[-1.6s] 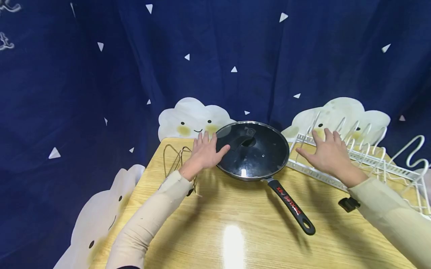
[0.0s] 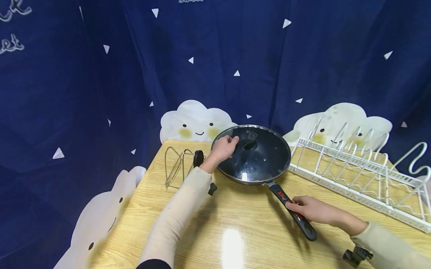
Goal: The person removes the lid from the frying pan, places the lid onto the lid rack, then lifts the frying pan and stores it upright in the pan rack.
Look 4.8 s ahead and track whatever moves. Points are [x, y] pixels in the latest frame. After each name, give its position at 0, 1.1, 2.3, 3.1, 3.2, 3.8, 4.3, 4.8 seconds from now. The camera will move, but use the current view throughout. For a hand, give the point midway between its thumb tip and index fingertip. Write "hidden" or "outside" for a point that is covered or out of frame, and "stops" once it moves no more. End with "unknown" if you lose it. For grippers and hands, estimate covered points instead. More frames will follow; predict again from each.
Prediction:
glass lid with black handle: [251, 152] [251, 152] [251, 151] [251, 152] [251, 152] [250, 148] [251, 141] [251, 133]
left hand: [238, 140] [247, 139] [249, 147] [249, 146] [249, 146] [249, 144] [249, 143] [251, 141]

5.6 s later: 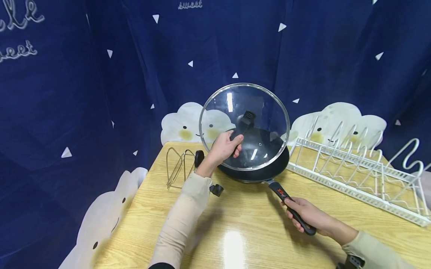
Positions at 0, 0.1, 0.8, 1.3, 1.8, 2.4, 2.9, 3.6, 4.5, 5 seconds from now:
glass lid with black handle: [244, 126] [242, 125] [221, 119] [199, 117] [180, 116] [162, 116] [156, 116] [147, 119] [149, 128] [149, 134]
left hand: [243, 134] [243, 135] [223, 136] [206, 136] [193, 137] [181, 138] [177, 139] [174, 138] [173, 145] [172, 150]
right hand: [285, 204] [284, 204] [285, 199] [276, 185] [259, 177] [240, 169] [223, 165] [203, 155] [197, 156] [197, 156]

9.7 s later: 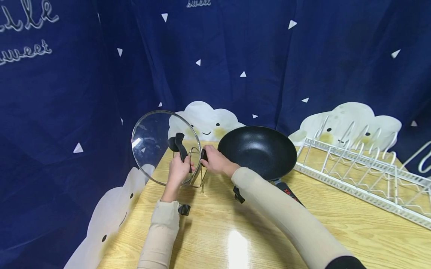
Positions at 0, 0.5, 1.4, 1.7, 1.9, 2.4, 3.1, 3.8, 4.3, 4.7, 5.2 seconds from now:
left hand: [191, 156] [186, 156] [194, 147] [212, 151] [225, 157] [252, 180] [274, 190] [288, 188] [291, 185] stops
right hand: [203, 154] [204, 153] [227, 153] [245, 156] [258, 161] [282, 176] [295, 201] [298, 211] [295, 210] [294, 210] [291, 211]

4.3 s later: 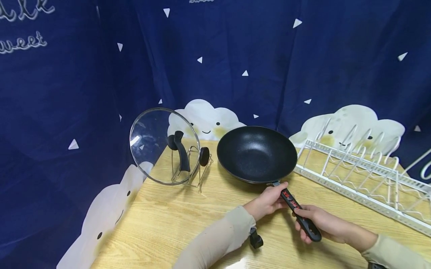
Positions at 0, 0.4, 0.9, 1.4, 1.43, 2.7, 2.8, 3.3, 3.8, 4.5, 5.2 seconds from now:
left hand: [291, 187] [292, 186] [291, 186] [288, 187] [288, 187] [276, 188] [275, 188] [272, 189] [271, 187] [271, 185] [271, 182]
right hand: [294, 213] [293, 213] [290, 214] [284, 216] [283, 216] [263, 215] [262, 215] [256, 213] [254, 211] [256, 215] [257, 215]

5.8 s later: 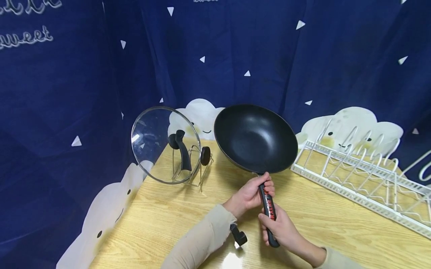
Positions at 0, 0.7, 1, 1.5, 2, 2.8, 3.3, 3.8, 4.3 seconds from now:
black frying pan: [256, 140] [254, 132] [255, 127] [258, 125] [262, 122] [279, 112] [313, 102] [340, 97] [352, 104]
left hand: [269, 176] [275, 178] [279, 179] [282, 177] [289, 178] [298, 179] [311, 178] [326, 179] [334, 184]
right hand: [261, 214] [264, 213] [268, 213] [274, 215] [278, 214] [280, 212] [287, 206] [298, 206] [304, 209]

